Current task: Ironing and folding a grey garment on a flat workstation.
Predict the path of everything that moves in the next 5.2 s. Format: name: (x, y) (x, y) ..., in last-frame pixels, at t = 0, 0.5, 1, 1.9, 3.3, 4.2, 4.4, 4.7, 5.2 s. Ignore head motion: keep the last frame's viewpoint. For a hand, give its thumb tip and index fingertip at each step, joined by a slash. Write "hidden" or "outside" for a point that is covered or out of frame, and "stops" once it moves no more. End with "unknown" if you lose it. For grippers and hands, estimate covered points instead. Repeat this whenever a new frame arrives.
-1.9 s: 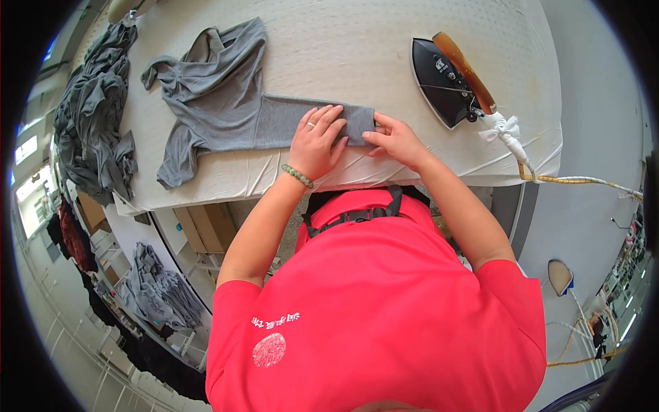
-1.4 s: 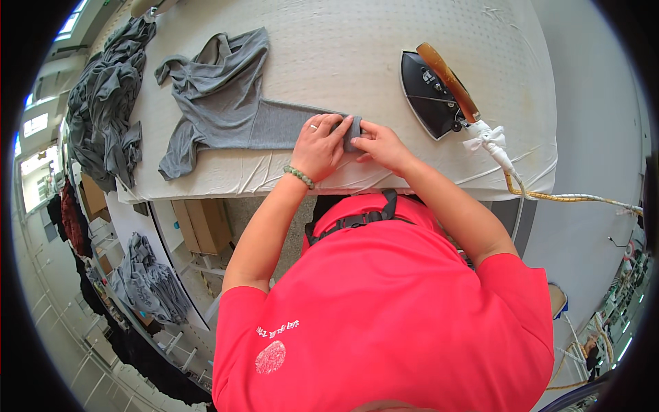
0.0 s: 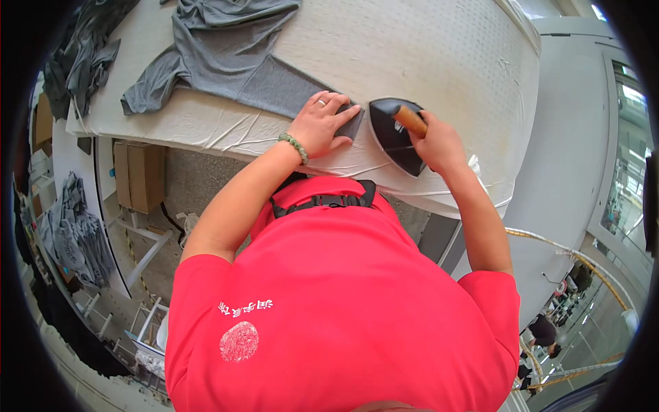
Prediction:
grey hooded sweatshirt: (227, 57) (227, 57) (227, 57) (227, 57) (191, 76) (247, 49) (242, 51) (237, 48) (92, 100)
black steam iron with wooden handle: (399, 132) (373, 128) (318, 83) (295, 63) (437, 93) stops
left hand: (347, 139)/(359, 104) (335, 126)/(341, 92) (281, 88)/(277, 66) (183, 105)/(191, 104) (95, 94)/(104, 91) (231, 42)/(231, 28) (218, 42)/(218, 30) (186, 49)/(180, 48) unknown
right hand: (413, 129)/(424, 109) (381, 134)/(386, 116) (329, 78)/(339, 67) (315, 66)/(319, 48) outside (368, 119)/(378, 120) (363, 117)/(371, 119) (351, 108)/(356, 104) (259, 102)/(259, 88)

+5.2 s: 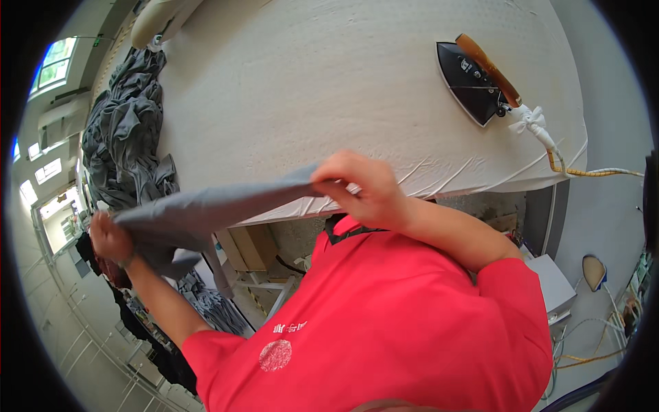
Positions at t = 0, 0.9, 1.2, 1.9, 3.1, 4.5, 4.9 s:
grey hooded sweatshirt: (180, 227) (281, 162) (284, 166) (270, 150) (269, 158) stops
black steam iron with wooden handle: (476, 80) (476, 80) (476, 80) (476, 80) (476, 80) (430, 108) (429, 132)
left hand: (104, 209)/(107, 209) (289, 103)/(283, 100) (291, 110)/(287, 103) (330, 163)/(339, 147) (399, 160)/(404, 138) (403, 153)/(407, 139) (388, 151)/(390, 137)
right hand: (326, 186)/(320, 179) (408, 127)/(409, 113) (402, 122)/(405, 115) (406, 119)/(416, 109) (417, 108)/(425, 101) (433, 91)/(439, 79) (431, 126)/(437, 111)

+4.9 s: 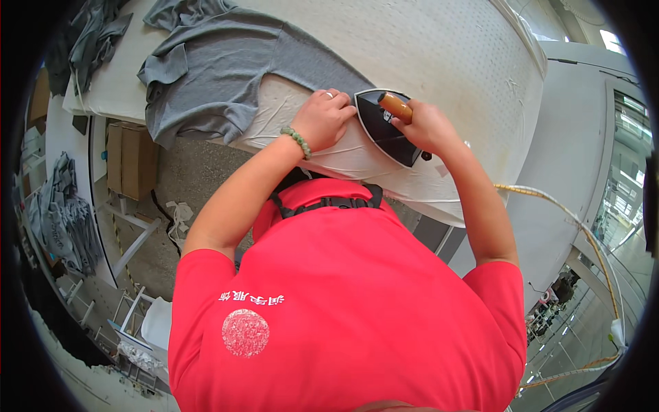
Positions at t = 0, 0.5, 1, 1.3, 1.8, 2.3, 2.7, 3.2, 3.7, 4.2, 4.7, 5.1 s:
grey hooded sweatshirt: (211, 72) (211, 72) (231, 83) (233, 82) (216, 56) (315, 95) (317, 101) (320, 89) (309, 120) (309, 120) (294, 108) outside
black steam iron with wooden handle: (391, 124) (295, 85) (303, 57) (427, 97) (455, 112) stops
left hand: (341, 119)/(352, 109) (246, 85)/(251, 71) (177, 45)/(169, 38) (163, 58)/(159, 57) outside (220, 126)/(213, 125) (235, 140)/(228, 140) (208, 106)/(208, 103) (227, 196)/(228, 192) (200, 163)/(203, 159) (204, 165)/(204, 162) outside
right hand: (395, 120)/(405, 113) (300, 94)/(320, 88) (315, 50)/(333, 52) (436, 86)/(445, 94) (386, 95)/(391, 90) (463, 181)/(470, 169) (376, 130)/(381, 123) (401, 119)/(403, 113) (397, 144)/(400, 144) (388, 135)/(387, 133) (331, 87)/(333, 84) (513, 71)/(514, 60)

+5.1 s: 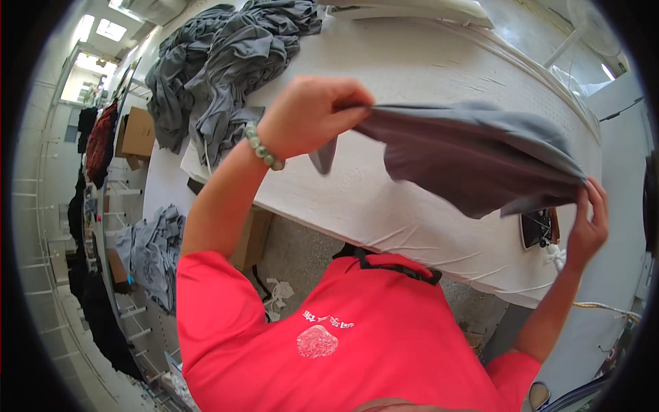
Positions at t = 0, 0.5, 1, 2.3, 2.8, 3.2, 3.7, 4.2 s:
grey hooded sweatshirt: (474, 154) (463, 122) (512, 172) (448, 165) (452, 177) (442, 168) (438, 164) (436, 172)
black steam iron with wooden handle: (537, 227) (537, 227) (537, 227) (537, 227) (546, 226) (540, 212) (540, 219) (540, 219)
left hand: (365, 114)/(367, 109) outside (502, 36)/(510, 43) (428, 199)/(438, 190) (300, 169)/(304, 172) (347, 216)/(342, 214) (413, 155)/(411, 145) (482, 131)/(482, 126)
right hand: (578, 194)/(579, 183) (570, 266)/(574, 256) (563, 267)/(563, 263) (360, 215)/(363, 211) (521, 207)/(538, 200) (534, 207)/(558, 196) (483, 225)/(483, 221) (490, 142)/(491, 149)

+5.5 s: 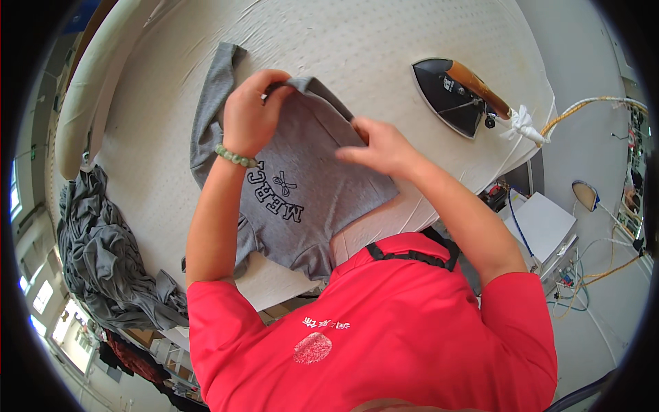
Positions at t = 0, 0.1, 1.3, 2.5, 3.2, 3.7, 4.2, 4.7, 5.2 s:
grey hooded sweatshirt: (299, 175) (299, 174) (297, 176) (315, 191) (310, 187) (310, 187) (300, 171) (304, 185) (296, 174)
left hand: (287, 88)/(285, 78) (280, 85)/(280, 76) (284, 61)/(286, 54) (344, 117)/(315, 82) (338, 114)/(314, 82) (320, 116)/(308, 87) (240, 126)/(248, 103) (326, 103)/(312, 73) (311, 82)/(305, 68)
right hand: (342, 153)/(358, 138) (357, 181)/(374, 164) (387, 200)/(392, 197) (382, 183)/(381, 180) (350, 176)/(348, 144) (322, 108)/(308, 82) (322, 102)/(308, 76) (384, 195)/(378, 171) (381, 181)/(395, 177)

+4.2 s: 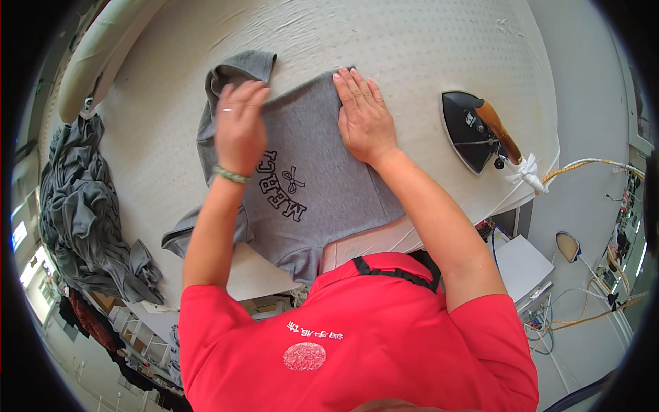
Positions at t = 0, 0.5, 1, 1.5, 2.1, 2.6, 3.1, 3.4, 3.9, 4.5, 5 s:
grey hooded sweatshirt: (304, 170) (307, 186) (300, 172) (308, 173) (284, 158) (289, 163) (294, 183) (294, 183) (289, 173) (298, 176) (297, 177)
left hand: (257, 111)/(272, 89) (349, 109)/(344, 76) (339, 84)/(335, 69) (345, 82)/(340, 66) (358, 122)/(344, 82) (368, 108)/(345, 74) (397, 197)/(389, 168) (401, 209)/(399, 187) (293, 267)/(281, 270) (376, 203)/(369, 181) (376, 202)/(369, 180)
right hand: (345, 107)/(338, 78) (384, 211)/(384, 187) (382, 197)/(397, 196) (373, 180)/(379, 167) (349, 78)/(353, 76) (381, 194)/(381, 193) (357, 182)/(356, 154) (311, 135)/(318, 88) (356, 188)/(354, 153) (389, 197)/(393, 184) (380, 204)/(392, 197)

